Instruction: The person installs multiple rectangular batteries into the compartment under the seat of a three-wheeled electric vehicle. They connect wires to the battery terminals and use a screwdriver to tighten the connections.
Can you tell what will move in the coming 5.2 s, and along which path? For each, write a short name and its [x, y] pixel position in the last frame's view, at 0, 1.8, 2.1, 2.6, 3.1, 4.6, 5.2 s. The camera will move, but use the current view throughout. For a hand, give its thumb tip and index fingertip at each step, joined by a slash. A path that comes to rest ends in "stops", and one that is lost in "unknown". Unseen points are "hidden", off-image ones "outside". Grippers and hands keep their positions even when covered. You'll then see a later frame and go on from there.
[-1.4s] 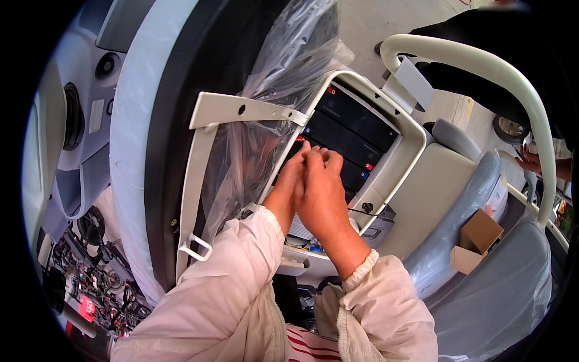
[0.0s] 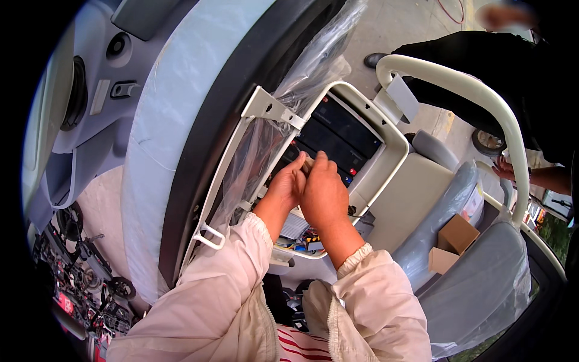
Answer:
right hand: [299, 168]/[321, 164] [302, 162]/[321, 171] [302, 162]/[316, 166] [302, 165]/[316, 166] [304, 164]/[316, 170] [307, 156]/[317, 167] [300, 171]/[307, 168]

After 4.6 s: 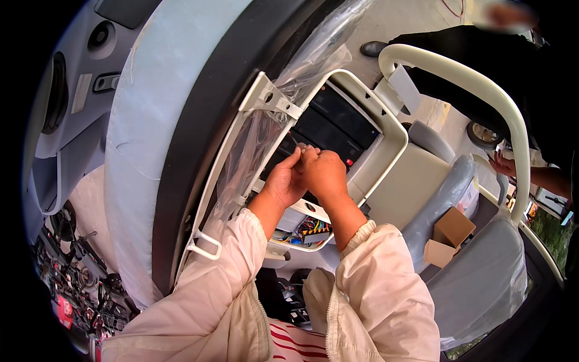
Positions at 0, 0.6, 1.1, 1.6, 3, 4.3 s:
short black battery cable: [296, 144] [292, 142] [294, 144] [296, 135] [281, 141] [290, 141]
left hand: [296, 148]/[309, 148] [292, 152]/[306, 152] [284, 185]/[270, 166] [288, 188]/[269, 178] [295, 166]/[281, 150] [287, 147]/[303, 145]
right hand: [303, 148]/[312, 159] [295, 163]/[301, 160] [293, 153]/[299, 153] [297, 158]/[302, 159] [295, 155]/[301, 153] [292, 157]/[300, 157]

